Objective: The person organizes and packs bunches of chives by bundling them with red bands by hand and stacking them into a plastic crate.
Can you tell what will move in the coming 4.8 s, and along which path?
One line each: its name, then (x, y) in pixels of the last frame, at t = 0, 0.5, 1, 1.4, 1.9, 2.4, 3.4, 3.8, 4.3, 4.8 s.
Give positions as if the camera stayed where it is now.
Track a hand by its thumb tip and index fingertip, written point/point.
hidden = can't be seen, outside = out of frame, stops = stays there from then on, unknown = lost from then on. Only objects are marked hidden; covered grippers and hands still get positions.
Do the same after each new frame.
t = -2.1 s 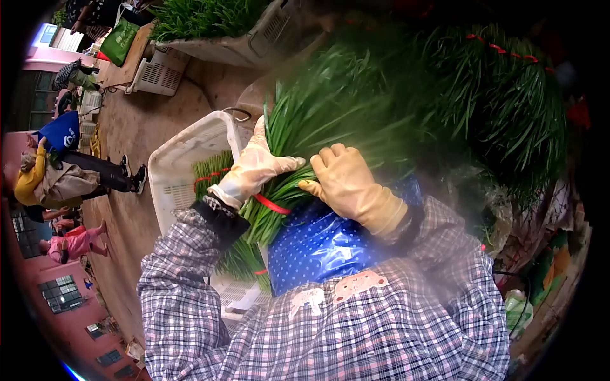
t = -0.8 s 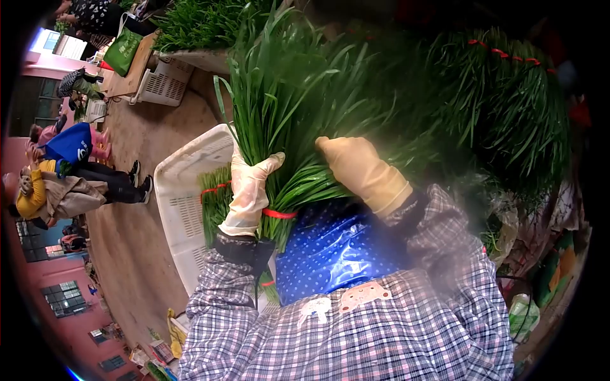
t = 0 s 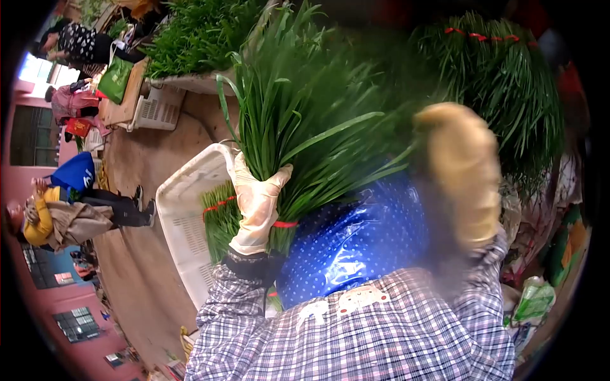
bunch of chives with red band: (295, 138) (289, 136) (285, 140) (288, 138) (296, 133) (295, 134) (294, 124) (306, 131) (309, 132) (303, 136)
left hand: (287, 171)/(261, 141) (285, 162)/(257, 134) (281, 161)/(260, 139) (284, 162)/(261, 140) (287, 164)/(262, 138) (283, 159)/(257, 135) (288, 162)/(260, 140) (299, 165)/(271, 139) (295, 165)/(272, 137) (292, 174)/(262, 137)
right hand: (437, 125)/(428, 109) (319, 146)/(314, 137) (327, 147)/(321, 132) (320, 153)/(311, 145) (370, 143)/(369, 142) (493, 174)/(495, 165) (407, 137)/(404, 147) (355, 86)/(360, 65) (459, 110)/(457, 117) (316, 209)/(311, 190)

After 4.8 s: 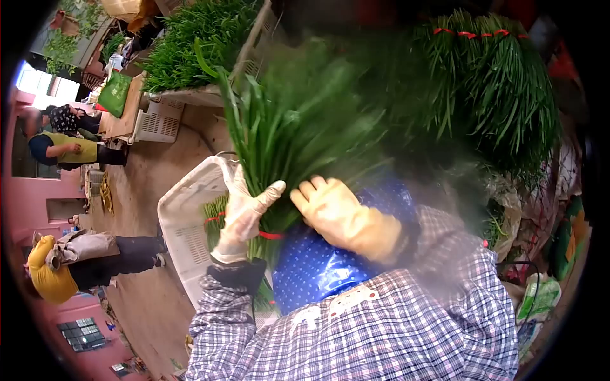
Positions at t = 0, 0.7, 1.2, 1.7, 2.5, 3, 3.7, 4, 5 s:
bunch of chives with red band: (291, 148) (313, 158) (322, 165) (312, 169) (315, 174) (320, 179) (324, 174) (316, 175) (331, 161)
left hand: (281, 184)/(253, 150) (284, 208)/(250, 153) (305, 200)/(295, 166) (287, 190)/(285, 170) (289, 192)/(281, 171) (298, 196)/(277, 172) (298, 233)/(271, 199) (302, 233)/(282, 205) (305, 231)/(271, 205)
right hand: (307, 217)/(301, 199) (299, 206)/(306, 192) (311, 216)/(327, 200) (340, 186)/(354, 182) (333, 120)/(337, 121) (333, 131)/(340, 123) (370, 179)/(377, 180) (341, 239)/(347, 235) (296, 225)/(300, 203)

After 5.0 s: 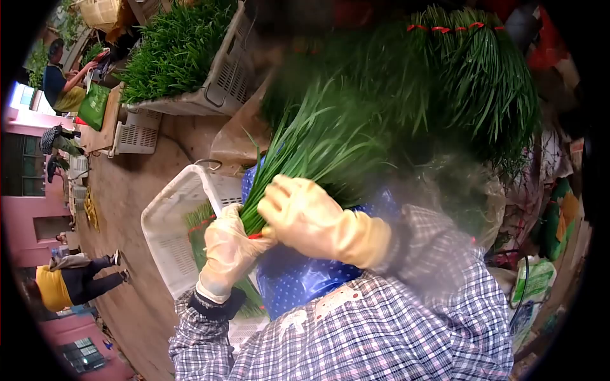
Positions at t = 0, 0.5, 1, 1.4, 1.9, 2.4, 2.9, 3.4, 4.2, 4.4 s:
bunch of chives with red band: (305, 162) (302, 173) (245, 180) (132, 272) (219, 286) (219, 222) (219, 272) (205, 265) stops
bunch of chives with red band: (291, 81) (291, 81) (291, 81) (291, 81) (291, 81) (291, 81) (291, 81) (290, 89) (284, 76) (265, 71)
left hand: (284, 233)/(249, 209) (290, 237)/(249, 181) (222, 227)/(213, 202) (115, 274)/(118, 266) (245, 300)/(230, 300) (245, 254)/(227, 248) (253, 304)/(243, 298) (232, 303)/(216, 307) (201, 255)/(192, 251) (182, 173)/(212, 174)
right hand: (273, 227)/(275, 205) (338, 205)/(334, 168) (405, 130)/(400, 102) (245, 178)/(229, 159) (295, 165)/(293, 150) (363, 162)/(364, 141) (363, 174)/(369, 164) (292, 65)/(308, 67) (292, 71)/(290, 56) (291, 81)/(279, 50)

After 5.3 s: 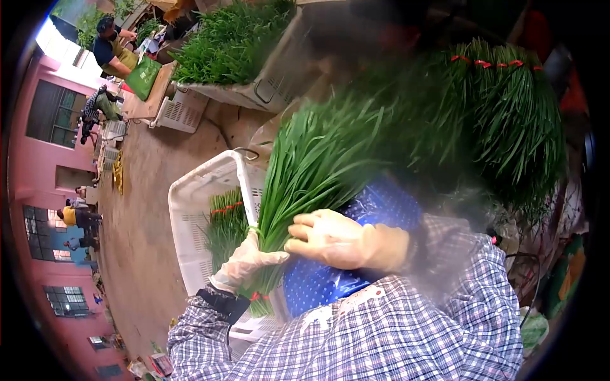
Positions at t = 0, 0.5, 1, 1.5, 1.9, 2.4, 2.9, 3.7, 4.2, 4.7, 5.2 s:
bunch of chives with red band: (300, 186) (300, 176) (307, 175) (288, 160) (281, 161) (279, 162) (291, 158) (295, 158) (303, 158) (297, 157) (306, 160)
left hand: (286, 257)/(277, 222) (278, 221)/(284, 207) (282, 207)/(275, 187) (272, 193)/(262, 168) (263, 186)/(269, 174) (267, 192)/(251, 169) (269, 187)/(266, 168) (271, 189)/(268, 170) (274, 187)/(269, 165) (279, 178)/(273, 161) (288, 189)/(282, 167)
right hand: (306, 250)/(298, 241) (305, 239)/(299, 222) (312, 235)/(302, 209) (311, 228)/(306, 204) (306, 220)/(292, 192) (285, 200)/(304, 189) (398, 162)/(398, 161) (400, 139)/(410, 142) (360, 129)/(370, 132) (460, 160)/(460, 145) (299, 204)/(307, 183)

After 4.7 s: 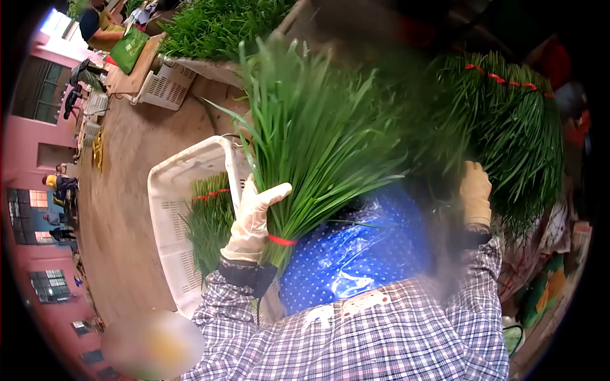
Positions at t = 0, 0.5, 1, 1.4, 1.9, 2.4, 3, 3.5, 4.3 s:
bunch of chives with red band: (305, 157) (315, 160) (331, 158) (321, 165) (312, 171) (326, 161) (338, 163) (336, 158) (339, 167)
left hand: (287, 183)/(277, 160) (295, 196)/(286, 165) (313, 191)/(290, 159) (302, 184)/(298, 169) (306, 191)/(297, 172) (309, 193)/(296, 168) (318, 198)/(299, 173) (317, 199)/(302, 175) (326, 202)/(305, 172)
right hand: (465, 173)/(468, 158) (305, 210)/(315, 188) (313, 218)/(332, 196) (324, 224)/(343, 205) (325, 157)/(328, 135) (406, 96)/(396, 100) (431, 83)/(420, 87) (368, 66)/(373, 66) (370, 82)/(355, 71)

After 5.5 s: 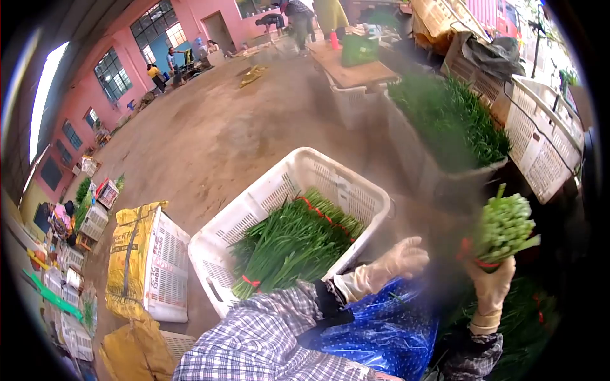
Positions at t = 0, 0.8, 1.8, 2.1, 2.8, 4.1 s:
bunch of chives with red band: (491, 262) (423, 202) (268, 222) (265, 240) (265, 231) (302, 239)
left hand: (422, 256)/(421, 241) (422, 251)/(388, 139) (267, 231)/(276, 226) (245, 241)/(254, 238) (265, 239)/(243, 233) (295, 217)/(286, 216)
right hand: (464, 266)/(486, 237) (401, 204)/(427, 136) (314, 213)/(285, 182) (382, 237)/(377, 214) (441, 269)/(447, 255) (462, 360)/(465, 358)

